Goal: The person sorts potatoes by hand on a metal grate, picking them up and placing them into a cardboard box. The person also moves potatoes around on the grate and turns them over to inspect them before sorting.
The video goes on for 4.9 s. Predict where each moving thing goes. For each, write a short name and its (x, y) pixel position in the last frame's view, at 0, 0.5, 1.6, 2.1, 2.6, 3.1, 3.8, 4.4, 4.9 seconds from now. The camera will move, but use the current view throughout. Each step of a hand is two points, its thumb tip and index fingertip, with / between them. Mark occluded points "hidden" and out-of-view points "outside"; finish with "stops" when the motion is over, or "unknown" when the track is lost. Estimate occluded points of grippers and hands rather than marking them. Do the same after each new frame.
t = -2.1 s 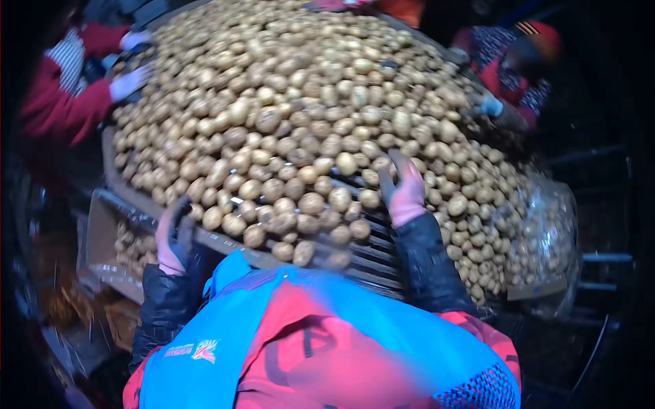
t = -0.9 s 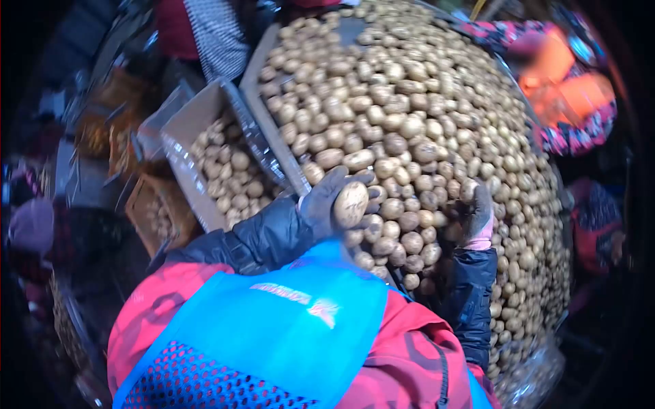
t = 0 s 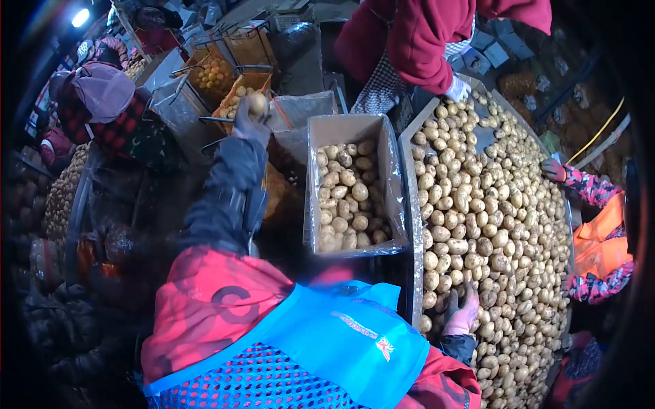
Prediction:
pale oblong potato: hidden hidden hidden (516, 353) (473, 379) (483, 306) (363, 168) hidden hidden
round potato: hidden hidden hidden hidden (456, 313) (454, 306) (354, 192) hidden hidden
left hand: (242, 98)/(255, 99) (409, 203)/(413, 183) (437, 285)/(457, 279) (486, 314)/(484, 303) (470, 299)/(466, 316) (477, 287)/(471, 306) (343, 158)/(366, 169) (328, 140)/(340, 137) (449, 302)/(470, 292)
right hand: (452, 295)/(467, 280) (449, 324)/(467, 309) (509, 342)/(525, 341) (519, 345)/(520, 346) (468, 375)/(483, 378) (485, 315)/(493, 298) (475, 308)/(497, 294) (476, 306)/(497, 294) (444, 323)/(464, 304)

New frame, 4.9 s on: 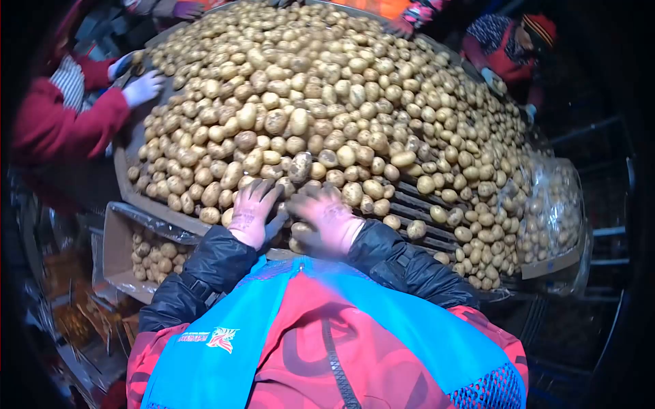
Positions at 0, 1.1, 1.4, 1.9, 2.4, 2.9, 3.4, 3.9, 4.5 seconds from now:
smooth oval potato: hidden hidden (251, 196) (244, 201) (247, 208) (247, 208) (247, 214) (241, 222) (217, 226)
dirt-speckled potato: hidden hidden hidden hidden hidden hidden hidden (253, 200) (217, 198)
left hand: (282, 214)/(280, 185) (268, 209)/(262, 179) (233, 187)/(255, 177) (223, 183)/(245, 185) (229, 184)/(248, 196) (231, 184)/(247, 193) (237, 190)/(256, 193) (232, 184)/(265, 181) (200, 197)/(217, 181)
right hand: (299, 233)/(289, 200) (287, 132)/(293, 108) (296, 137)/(296, 107) (270, 148)/(276, 112) (332, 68)/(350, 56) (318, 101)/(313, 76) (346, 90)/(359, 77) (348, 106)/(352, 94) (373, 102)/(380, 95)

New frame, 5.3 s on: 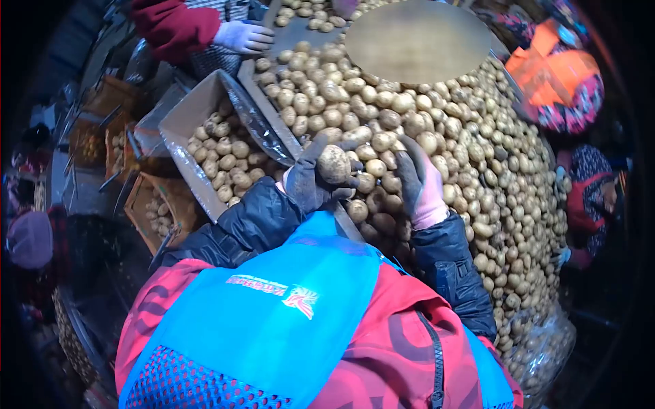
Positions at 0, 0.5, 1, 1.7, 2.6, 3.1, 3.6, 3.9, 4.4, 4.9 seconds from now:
dirt-speckled potato: (334, 164) (142, 153) hidden hidden hidden hidden hidden hidden hidden hidden
brownish oblong potato: hidden hidden hidden hidden hidden hidden hidden (447, 204) (376, 199) (412, 266)
left hand: (318, 133)/(353, 144) (119, 153)/(140, 142) (232, 163)/(240, 161) (233, 157)/(231, 152) (297, 184)/(298, 156) (406, 258)/(432, 253) (443, 220)/(468, 229) (445, 201)/(455, 194) (389, 166)/(398, 188) (433, 251)/(435, 262)
right hand: (397, 156)/(405, 137) (416, 174)/(423, 159) (413, 207)/(427, 186) (403, 234)/(420, 209) (422, 246)/(443, 224) (438, 309)/(454, 304) (421, 265)/(443, 256) (444, 309)/(462, 309) (425, 271)/(445, 264) (473, 280)/(485, 275)

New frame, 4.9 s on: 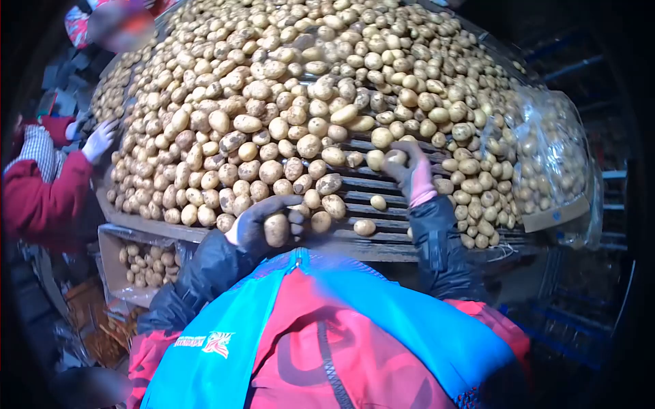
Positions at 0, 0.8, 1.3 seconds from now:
brownish oblong potato: (276, 229) (279, 249) (228, 286)
small yellow potato: (395, 158) (278, 227) hidden
left hand: (280, 200)/(299, 202) (269, 227)/(287, 212) (203, 266)/(227, 252)
right hand: (379, 165)/(390, 147) (257, 213)/(254, 212) (201, 266)/(203, 255)

